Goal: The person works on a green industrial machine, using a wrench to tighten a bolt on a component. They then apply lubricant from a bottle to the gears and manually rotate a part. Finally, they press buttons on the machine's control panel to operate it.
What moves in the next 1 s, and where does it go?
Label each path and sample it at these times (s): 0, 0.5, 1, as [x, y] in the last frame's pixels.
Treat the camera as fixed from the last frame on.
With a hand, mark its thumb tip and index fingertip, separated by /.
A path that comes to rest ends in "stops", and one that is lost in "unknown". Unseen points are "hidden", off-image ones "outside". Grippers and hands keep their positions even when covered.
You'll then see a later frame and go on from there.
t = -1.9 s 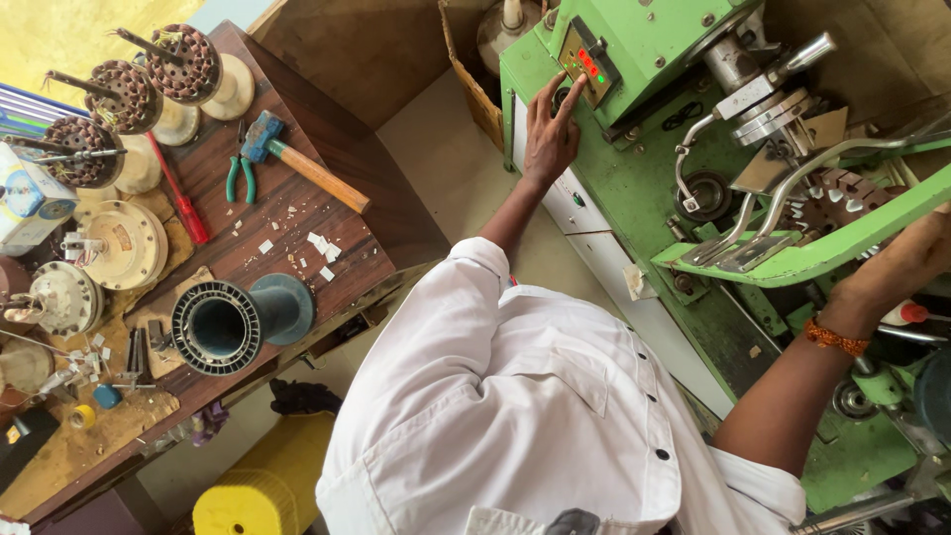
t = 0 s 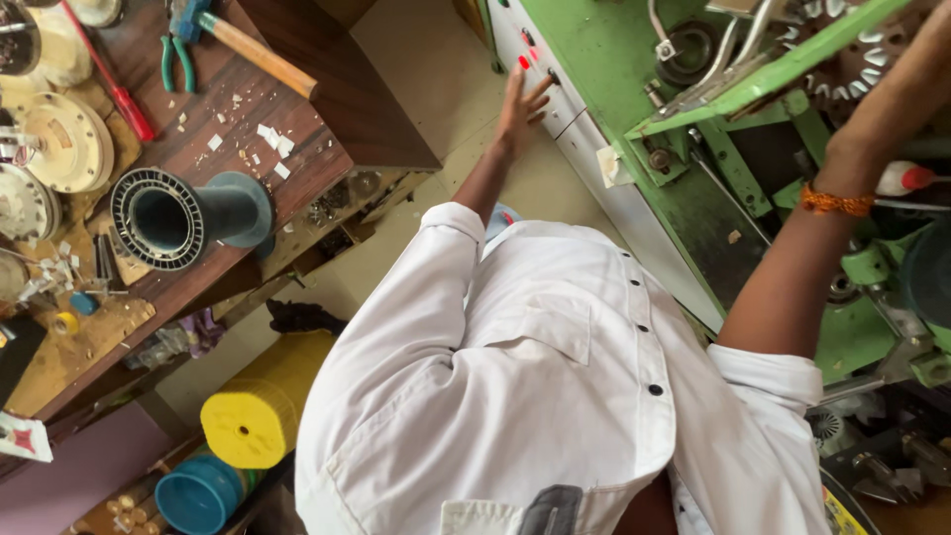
left hand: [519, 41]/[523, 32] [370, 115]/[310, 99] [375, 162]/[312, 123]
right hand: [949, 13]/outside outside/[905, 27] outside/[892, 7]

